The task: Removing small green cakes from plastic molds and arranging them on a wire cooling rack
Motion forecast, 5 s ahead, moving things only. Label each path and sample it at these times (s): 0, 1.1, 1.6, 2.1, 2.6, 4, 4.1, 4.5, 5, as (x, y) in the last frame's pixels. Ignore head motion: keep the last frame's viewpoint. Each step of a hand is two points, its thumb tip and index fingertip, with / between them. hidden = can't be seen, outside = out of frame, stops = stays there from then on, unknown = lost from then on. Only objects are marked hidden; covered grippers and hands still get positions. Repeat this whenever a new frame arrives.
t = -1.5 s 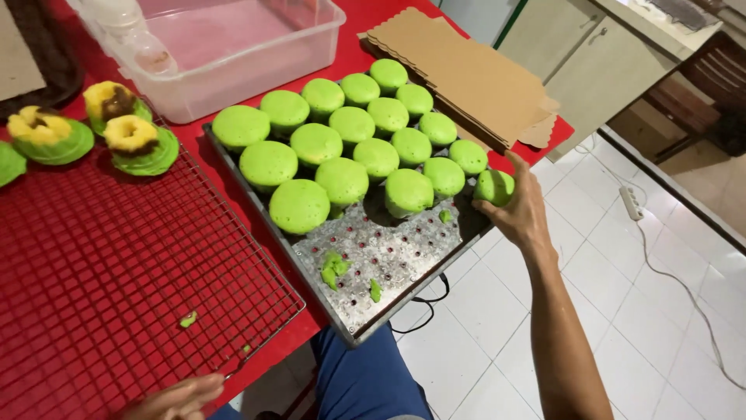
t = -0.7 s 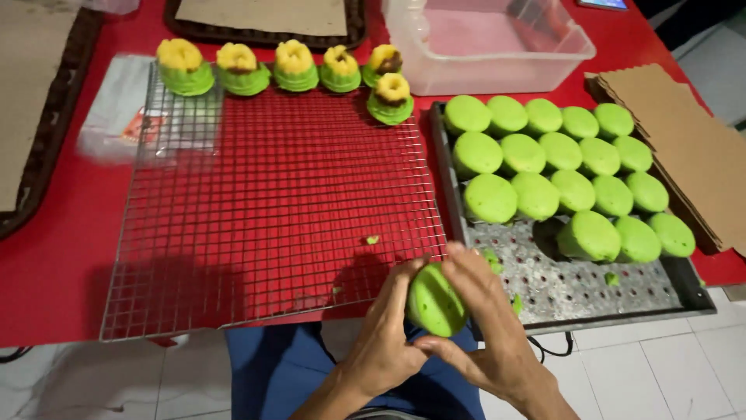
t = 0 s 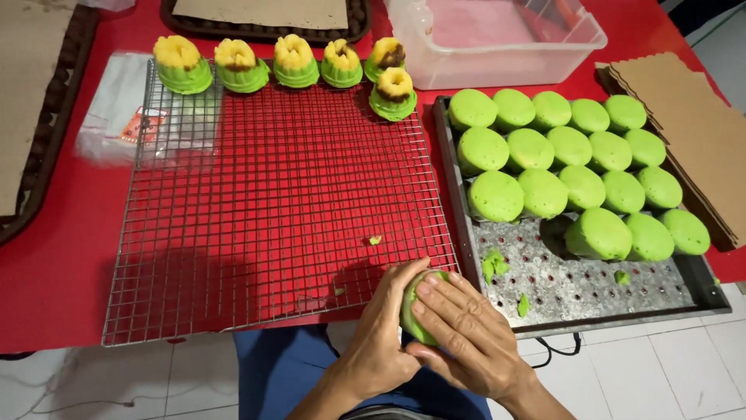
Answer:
green and yellow cake: (424, 307) (411, 301) (402, 297) (399, 288) (389, 288) (395, 288) (397, 287) (399, 284) (408, 276)
clear plastic mold: (415, 312) (400, 307) (393, 301) (391, 292) (383, 294) (387, 294) (387, 293) (388, 290) (402, 285)
left hand: (433, 331)/(428, 263) (433, 335)/(401, 258) (421, 320)/(393, 256) (421, 317)/(379, 255) (405, 310)/(379, 246) (416, 301)/(404, 268) (413, 301)/(404, 265) (404, 309)/(393, 255) (440, 318)/(399, 242)
right hand: (408, 350)/(415, 309) (414, 340)/(407, 289) (386, 339)/(408, 273) (387, 342)/(436, 259) (382, 356)/(403, 273) (377, 329)/(375, 292) (379, 329)/(379, 291) (385, 327)/(399, 266) (435, 271)/(410, 260)

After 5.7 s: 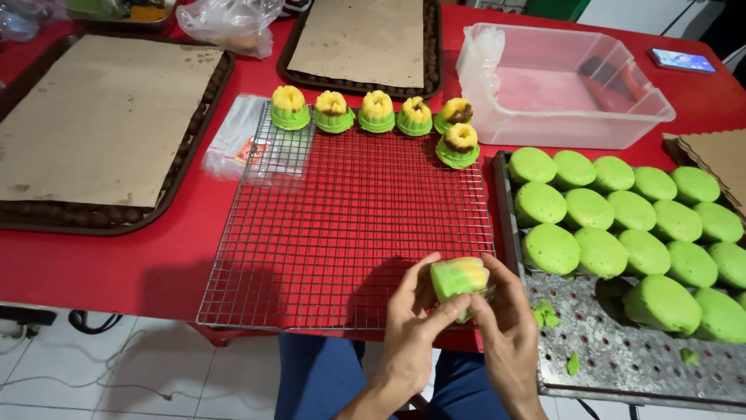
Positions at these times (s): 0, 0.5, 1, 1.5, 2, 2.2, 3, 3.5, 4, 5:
green and yellow cake: (458, 279) (462, 290) (440, 294) (434, 296) (431, 299) (430, 302) (425, 309) (417, 300) stops
clear plastic mold: (464, 278) (466, 287) (450, 290) (447, 292) (440, 298) (437, 301) (430, 307) (421, 298) stops
left hand: (463, 298)/(442, 255) (435, 286)/(461, 256) (410, 259)/(452, 267) (402, 259)/(450, 268) (390, 261)/(440, 264) (394, 260)/(446, 266) (391, 264)/(440, 270) (377, 265)/(428, 263) (383, 266)/(428, 266) (372, 258)/(431, 255)
right hand: (473, 297)/(486, 257) (453, 309)/(469, 252) (428, 322)/(441, 257) (414, 317)/(442, 258) (408, 324)/(441, 267) (404, 334)/(431, 268) (405, 344)/(417, 279) (398, 328)/(431, 265) (390, 330)/(428, 257) (402, 339)/(430, 263)

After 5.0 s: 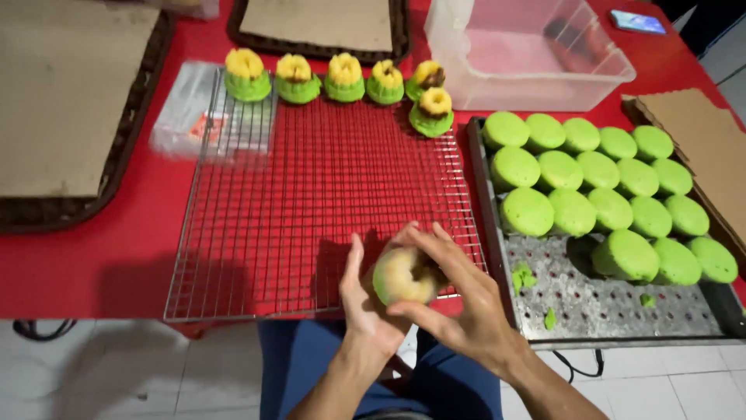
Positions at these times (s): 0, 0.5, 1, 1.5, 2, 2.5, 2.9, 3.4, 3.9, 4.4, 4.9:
green and yellow cake: (406, 278) (404, 270) (410, 267) (407, 263) (398, 264) (365, 228) (355, 213) (364, 229) (378, 136) (388, 113) (386, 119)
clear plastic mold: (409, 276) (407, 268) (413, 262) (416, 254) (529, 146) (493, 34) (459, 46) stops
left hand: (352, 234)/(413, 227) (359, 232)/(415, 228) (374, 232)/(417, 224) (365, 227)/(424, 227) (356, 229)/(409, 219) (323, 198)/(373, 180) (307, 185)/(357, 169) (302, 196)/(369, 175) (295, 197)/(340, 167) (281, 197)/(324, 171) (285, 198)/(329, 172)
right hand: (391, 314)/(416, 235) (387, 301)/(421, 219) (388, 312)/(430, 204) (397, 293)/(441, 193) (567, 144)/(531, 112) (477, 42)/(502, 17) (459, 30)/(473, 0) (383, 250)/(329, 210) (387, 160)/(361, 121) (385, 134)/(378, 96) (389, 142)/(380, 94)

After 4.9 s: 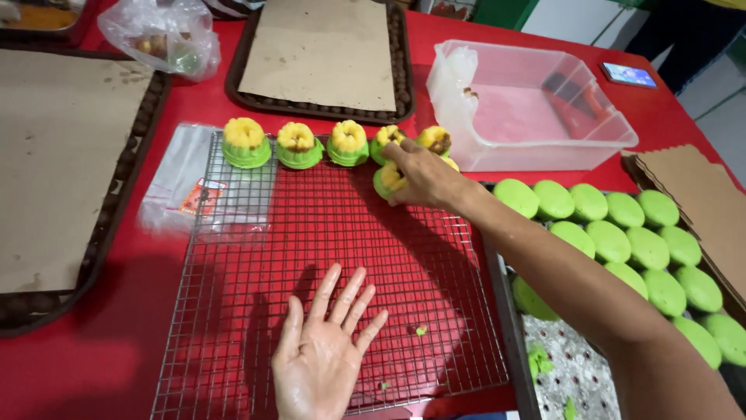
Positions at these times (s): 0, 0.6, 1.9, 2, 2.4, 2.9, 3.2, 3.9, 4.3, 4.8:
green cake in plastic mold: (657, 344) (657, 344) (644, 337) (644, 336) (665, 354) (515, 393) (430, 375) (465, 406) (534, 374) (529, 351)
left hand: (291, 300)/(339, 265) (326, 310)/(378, 290) (437, 345)/(470, 327) (443, 348)/(475, 328) (470, 368)/(503, 340) (461, 348)/(496, 340) (409, 335)/(450, 334) (431, 337)/(483, 374) (458, 340)/(515, 354) (504, 375)/(507, 363)
right hand: (395, 205)/(385, 155) (594, 246)/(601, 187) (602, 359)/(650, 288) (601, 358)/(648, 288) (624, 372)/(669, 301) outside/(517, 348) (523, 376)/(491, 323) outside/(522, 361) outside/(567, 334) (573, 414)/(579, 344)

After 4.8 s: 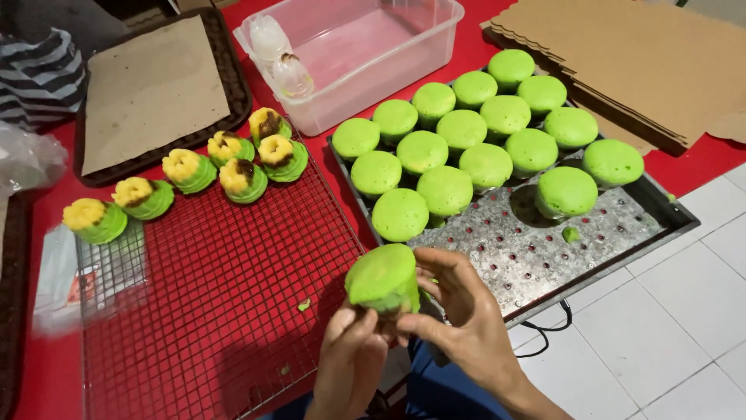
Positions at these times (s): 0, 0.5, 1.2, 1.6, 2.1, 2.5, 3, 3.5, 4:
green cake in plastic mold: (384, 281) (383, 282) (378, 285) (377, 292) (381, 301) (373, 290) (361, 304) (331, 359) (320, 349)
small green cake scrap: hidden hidden (424, 286) (413, 277) (423, 254) (430, 261) stops
left hand: (376, 312)/(388, 297) (397, 312)/(396, 277) (392, 316)/(382, 274) (386, 322)/(389, 284) (384, 330)/(381, 285) (376, 327)/(368, 271) (337, 343)/(336, 289) (316, 358)/(336, 305) (299, 355)/(320, 301)
right hand: (401, 326)/(415, 254) (404, 295)/(412, 264) (412, 288)/(416, 275) (413, 288)/(412, 269) (425, 267)/(426, 258) (404, 329)/(395, 268) (350, 359)/(374, 269) outside/(277, 345) (321, 413)/(286, 333)

